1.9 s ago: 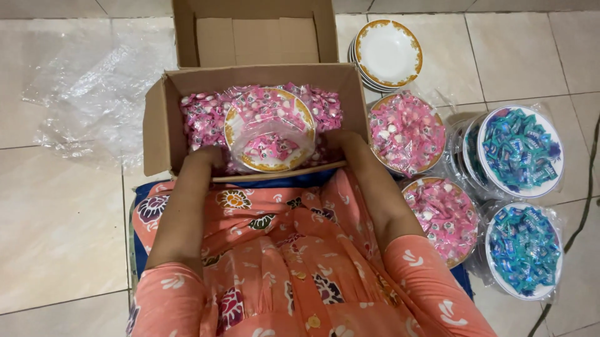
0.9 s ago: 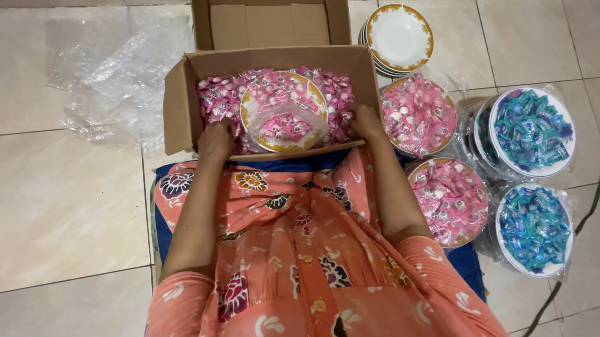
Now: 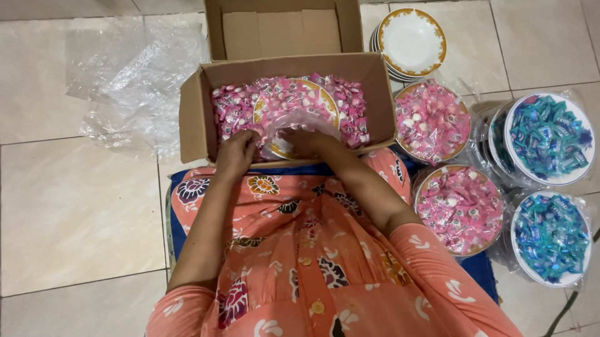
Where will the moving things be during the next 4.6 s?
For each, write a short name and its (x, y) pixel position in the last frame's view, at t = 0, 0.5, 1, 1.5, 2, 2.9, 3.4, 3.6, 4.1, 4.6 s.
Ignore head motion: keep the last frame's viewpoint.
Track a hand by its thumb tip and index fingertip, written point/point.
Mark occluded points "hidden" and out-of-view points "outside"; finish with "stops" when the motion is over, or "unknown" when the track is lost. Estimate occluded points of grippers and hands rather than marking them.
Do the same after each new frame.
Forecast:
left hand: (256, 144)/(258, 140) (303, 151)/(306, 144) (253, 166)/(246, 158) (247, 158)/(243, 153) (240, 154)/(238, 154) (273, 152)/(282, 138) (294, 158)/(293, 148) (300, 156)/(294, 148) (244, 140)/(237, 129) (245, 146)/(242, 148)
right hand: (292, 151)/(278, 135) (331, 115)/(319, 114) (338, 154)/(342, 146) (344, 150)/(346, 141) (351, 133)/(350, 129) (348, 121)/(347, 106) (304, 150)/(305, 145) (300, 156)/(304, 152) (349, 128)/(351, 123) (347, 142)/(341, 137)

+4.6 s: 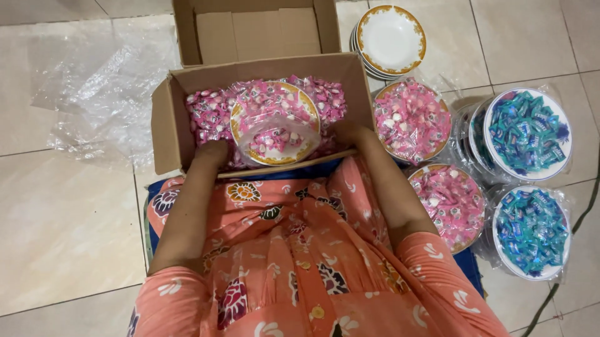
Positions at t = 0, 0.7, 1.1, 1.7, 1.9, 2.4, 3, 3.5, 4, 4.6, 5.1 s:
left hand: (225, 153)/(223, 155) (222, 155)/(222, 153) (216, 140)/(224, 136) (267, 148)/(275, 138) (226, 118)/(228, 116) (233, 164)/(228, 160) (223, 166)/(216, 161) (248, 149)/(250, 136) (287, 158)/(280, 159) (262, 133)/(264, 136) (236, 168)/(230, 163)
right hand: (330, 144)/(325, 138) (334, 127)/(331, 118) (325, 115)/(329, 103) (297, 140)/(290, 129) (324, 106)/(324, 101) (327, 147)/(327, 145) (336, 145)/(335, 145) (321, 132)/(312, 126) (291, 157)/(287, 154) (301, 128)/(294, 129) (320, 158)/(321, 147)

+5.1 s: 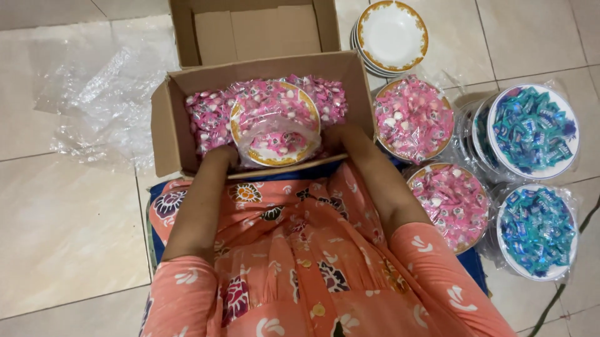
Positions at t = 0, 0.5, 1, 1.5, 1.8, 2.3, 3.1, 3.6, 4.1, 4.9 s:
left hand: (238, 169)/(232, 164) (225, 163)/(222, 155) (215, 148)/(216, 151) (274, 147)/(277, 134) (277, 154)/(283, 127) (229, 121)/(224, 108) (226, 163)/(225, 159) (230, 162)/(227, 158) (257, 133)/(258, 130) (242, 166)/(236, 162)
right hand: (321, 158)/(322, 147) (334, 137)/(331, 132) (333, 119)/(337, 110) (319, 117)/(323, 112) (300, 147)/(297, 136) (326, 107)/(327, 94) (336, 149)/(335, 142) (338, 145)/(331, 139) (318, 136)/(315, 125) (328, 142)/(326, 134)

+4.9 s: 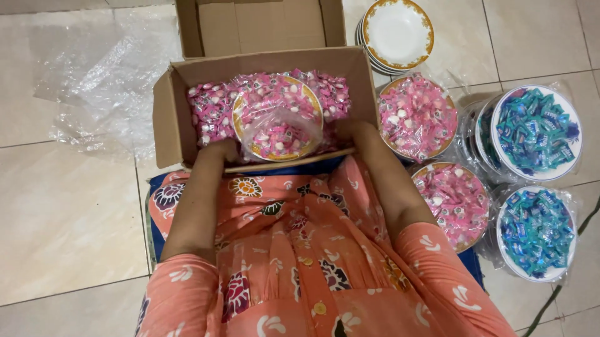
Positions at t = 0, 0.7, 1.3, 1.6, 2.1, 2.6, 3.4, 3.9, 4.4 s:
left hand: (243, 164)/(237, 159) (233, 160)/(233, 152) (218, 139)/(226, 129) (264, 136)/(272, 131) (287, 158)/(280, 152) (230, 156)/(231, 141) (217, 142)/(216, 142) (280, 147)/(281, 126) (254, 159)/(250, 139)
right hand: (330, 142)/(328, 134) (332, 154)/(332, 148) (342, 139)/(339, 137) (302, 136)/(299, 128) (285, 156)/(283, 146) (332, 129)/(330, 116) (333, 136)/(337, 134) (305, 136)/(300, 129) (302, 125)/(302, 122)

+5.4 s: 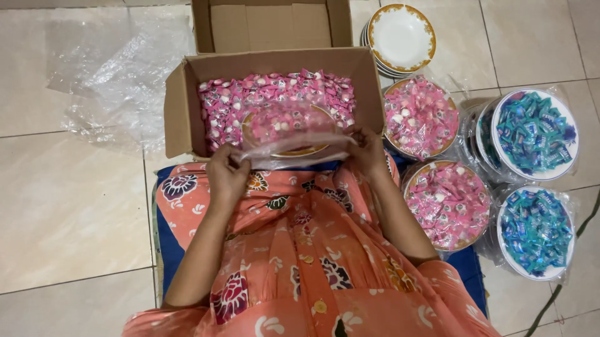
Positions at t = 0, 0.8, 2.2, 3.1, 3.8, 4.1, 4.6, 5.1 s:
gold-rimmed plate of pink candies in a clear plastic bag: (289, 130) (289, 133) (279, 138) (285, 130) (322, 149) (322, 147) (330, 147) (365, 179)
left hand: (248, 162)/(244, 156) (253, 185)/(248, 181) (230, 220)/(229, 221) (247, 130)/(246, 125) (262, 144)/(262, 127) (258, 139)/(263, 121) (244, 139)/(285, 141) (319, 166)/(335, 157)
right hand: (344, 143)/(345, 129) (364, 164)/(365, 155) (359, 180)/(362, 174) (352, 180)/(358, 152) (374, 147)/(355, 147) (362, 166)/(361, 153) (367, 189)/(373, 179) (397, 229)/(391, 213)

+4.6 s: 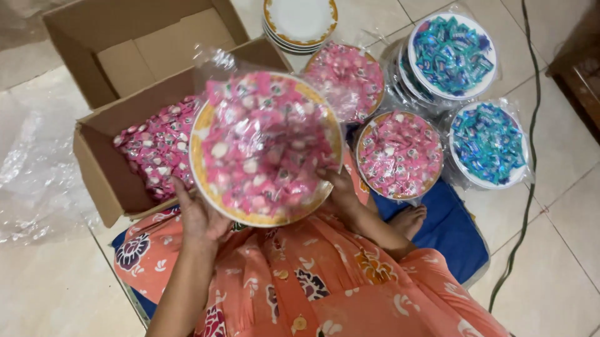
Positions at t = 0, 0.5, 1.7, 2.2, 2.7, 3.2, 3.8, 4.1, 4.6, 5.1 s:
gold-rimmed plate of pink candies in a clear plastic bag: (266, 149) (317, 164) (488, 141) (475, 133) (475, 133) (475, 133) (475, 133) (475, 133) hidden hidden
empty white plate with gold rim: (301, 13) (301, 13) (301, 13) (301, 13) (301, 13) (299, 7) outside (215, 98) (217, 119) (234, 123)
left hand: (168, 179)/(218, 161) (263, 171)/(277, 156) (200, 149)/(195, 132) (199, 160)/(189, 153) (203, 168)/(193, 157) (209, 169)/(191, 163) (198, 154)/(185, 145) (123, 135)/(101, 118) (69, 177)/(57, 177) (57, 178)/(59, 178)
right hand: (319, 173)/(322, 161) (367, 196)/(356, 183) (485, 170)/(520, 188) (486, 109)/(512, 95) (298, 51)/(302, 41) (297, 40)/(300, 38) (295, 14)/(300, 15) (284, 103)/(287, 105) (278, 135)/(275, 130) (303, 126)/(291, 100)

